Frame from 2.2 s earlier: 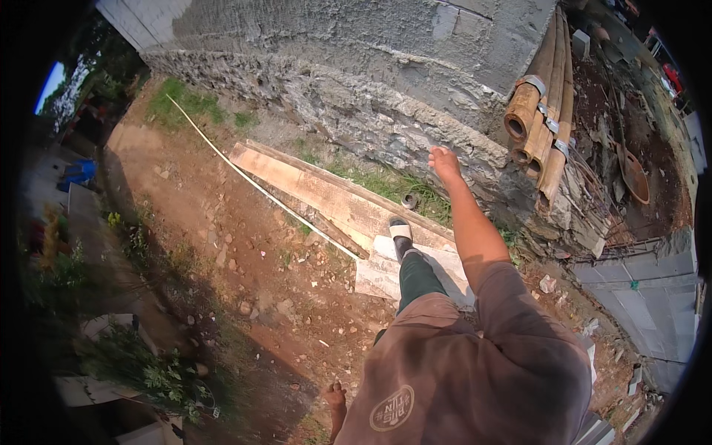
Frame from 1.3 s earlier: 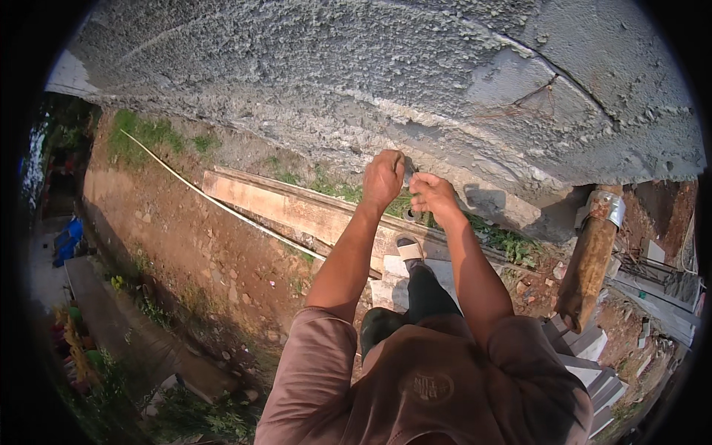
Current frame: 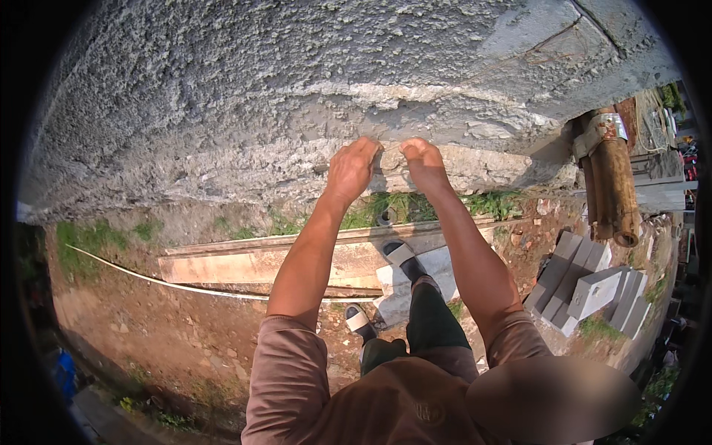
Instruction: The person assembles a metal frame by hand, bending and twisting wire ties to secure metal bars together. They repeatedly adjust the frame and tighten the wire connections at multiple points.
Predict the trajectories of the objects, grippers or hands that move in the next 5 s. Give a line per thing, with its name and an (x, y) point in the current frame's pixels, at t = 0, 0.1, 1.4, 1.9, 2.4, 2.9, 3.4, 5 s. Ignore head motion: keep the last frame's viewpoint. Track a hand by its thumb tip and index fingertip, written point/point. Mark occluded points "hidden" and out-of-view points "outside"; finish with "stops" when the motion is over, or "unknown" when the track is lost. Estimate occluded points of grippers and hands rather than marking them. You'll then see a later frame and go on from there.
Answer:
thin wire tie: (387, 146) (381, 160) (391, 146) (383, 145) (483, 235) (546, 307) (577, 351) (682, 226)
left hand: (371, 156)/(378, 147) (370, 158)/(378, 147) (372, 156)/(379, 147) (365, 158)/(370, 150) (428, 329)/(432, 320) (486, 363)/(482, 359) (570, 346)/(572, 336) (683, 212)/(684, 207)
right hand: (402, 148)/(397, 152) (388, 167)/(386, 171) (404, 152)/(394, 157) (400, 134)/(389, 141) (441, 327)/(437, 323) (498, 375)/(491, 365) (580, 366)/(574, 363) (683, 242)/(682, 240)

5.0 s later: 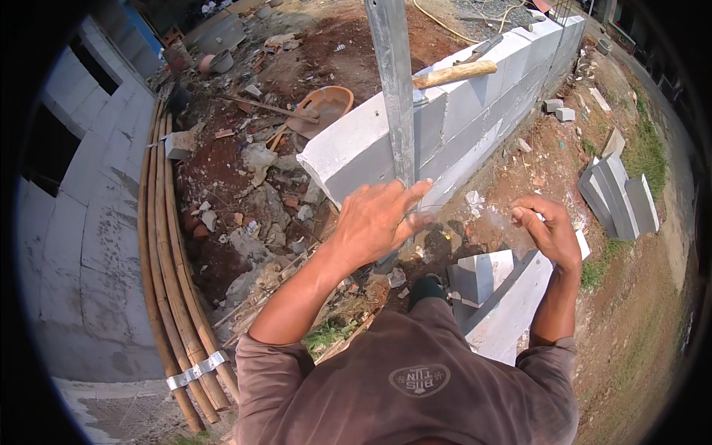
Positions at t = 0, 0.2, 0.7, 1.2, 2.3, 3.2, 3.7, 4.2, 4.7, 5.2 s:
thin wire tie: (462, 211) (431, 171) (378, 112) (389, 113) (384, 115) (379, 118) (372, 129) (424, 150) stops
left hand: (409, 213)/(409, 192) (333, 113)/(319, 97) (356, 127)/(358, 116) (365, 132)/(372, 124) (364, 133)/(371, 132) (371, 141)/(373, 133) (377, 157)/(376, 161) (414, 155)/(420, 161) (416, 159)/(421, 165) (420, 156)/(421, 160)
right hand: (522, 209)/(518, 205) (582, 113)/(575, 111) (416, 100)/(417, 104) (420, 99)/(420, 96) (402, 107)/(403, 104) (395, 109)/(393, 108) (429, 95)/(428, 100) (432, 131)/(429, 136) (426, 143)/(423, 151) (432, 158)/(418, 153)

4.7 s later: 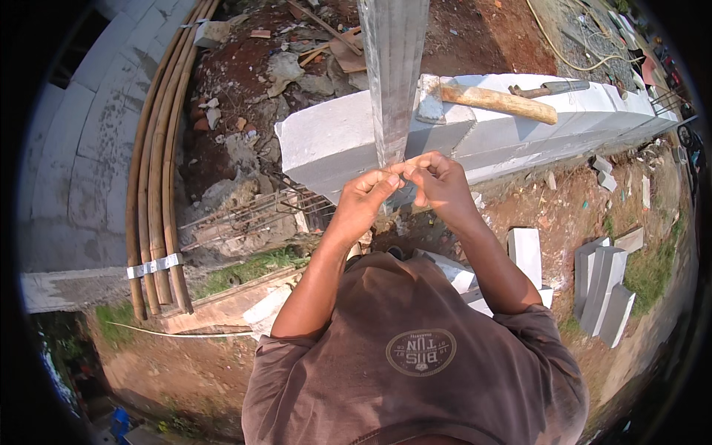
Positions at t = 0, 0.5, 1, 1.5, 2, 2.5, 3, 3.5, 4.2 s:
thin wire tie: (400, 175) (405, 175) (376, 127) (377, 128) (377, 124) (376, 121) (378, 122) (379, 129) (372, 124)
left hand: (395, 179)/(401, 183) (399, 179)/(403, 179) (412, 182)/(412, 178) (398, 174)/(401, 176) (394, 175)/(395, 179) (393, 171)/(394, 177) (386, 167)/(390, 172) (387, 170)/(387, 174) (402, 165)/(390, 173)
right hand: (414, 168)/(408, 174) (410, 188)/(401, 173) (420, 179)/(415, 167) (427, 173)/(419, 165) (408, 182)/(415, 177) (404, 181)/(416, 182) (411, 162)/(420, 167) (406, 164)/(409, 168) (414, 161)/(415, 165)

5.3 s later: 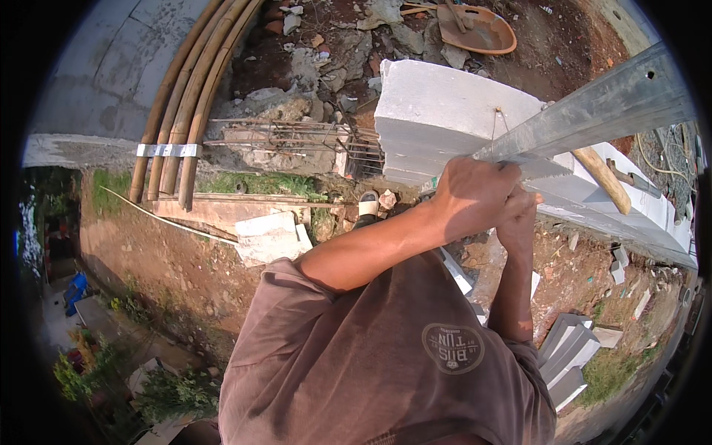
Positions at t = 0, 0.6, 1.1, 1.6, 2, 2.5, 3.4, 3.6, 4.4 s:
wooden-handled hatchet: (596, 170) (596, 170) (596, 170) (596, 170) (596, 170) (596, 170) (596, 158) (583, 157) (578, 99)
left hand: (517, 195)/(501, 184) (502, 183)/(493, 186) (461, 195)/(449, 192) (336, 168)/(329, 155) (340, 160)/(337, 146) (334, 125)/(334, 110) (493, 187)/(493, 144) stops
right hand: (493, 190)/(497, 179) (520, 183)/(521, 174) (524, 194)/(522, 187) (483, 249)/(482, 252) (478, 249)/(476, 254) (601, 216)/(617, 211) (598, 174)/(595, 161) (589, 173)/(585, 157) (568, 150)/(570, 153)

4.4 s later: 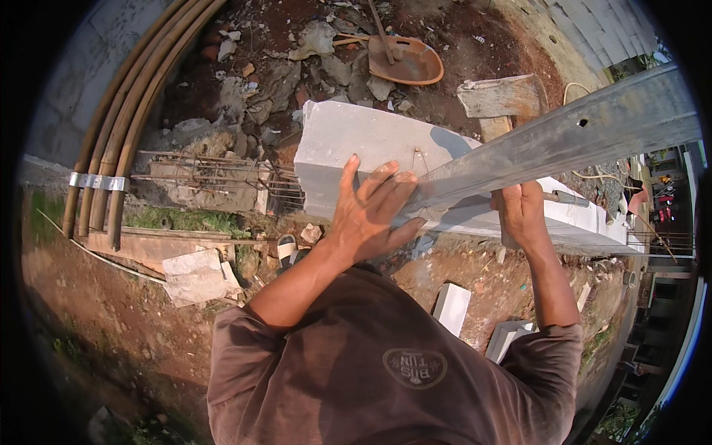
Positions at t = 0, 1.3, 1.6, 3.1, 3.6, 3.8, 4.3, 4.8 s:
wooden-handled hatchet: (500, 133) (513, 181) (486, 178) (487, 188) stops
plumb bob with string: hidden hidden (632, 238) (594, 227) (593, 238) (592, 244) (590, 262) (541, 300)
left hand: (411, 221)/(410, 180) (402, 216)/(401, 174) (362, 208)/(360, 172) (337, 141)/(324, 114) (352, 152)/(339, 127) (362, 150)/(346, 127) (355, 145)/(348, 117) (430, 282)/(458, 200)
right hand: (488, 181)/(490, 183) (495, 184)/(510, 171) (474, 193)/(488, 175) (596, 235)/(602, 239) unknown

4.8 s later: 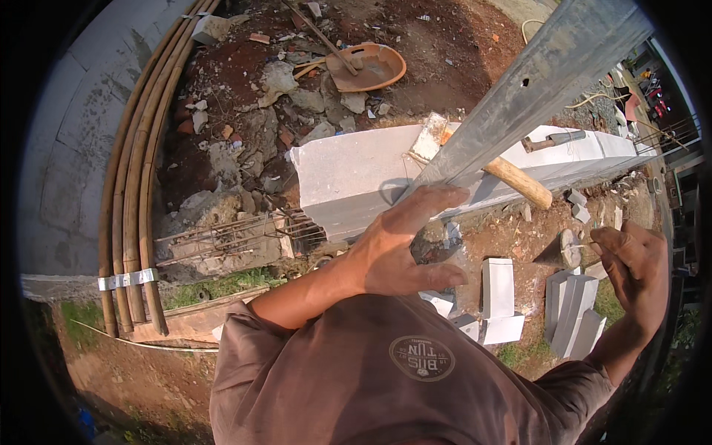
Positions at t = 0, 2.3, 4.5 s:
plumb bob with string: (570, 249) (422, 191) (454, 204)
left hand: (456, 272)/(456, 190) (414, 211)/(431, 171) (420, 219)/(432, 166)

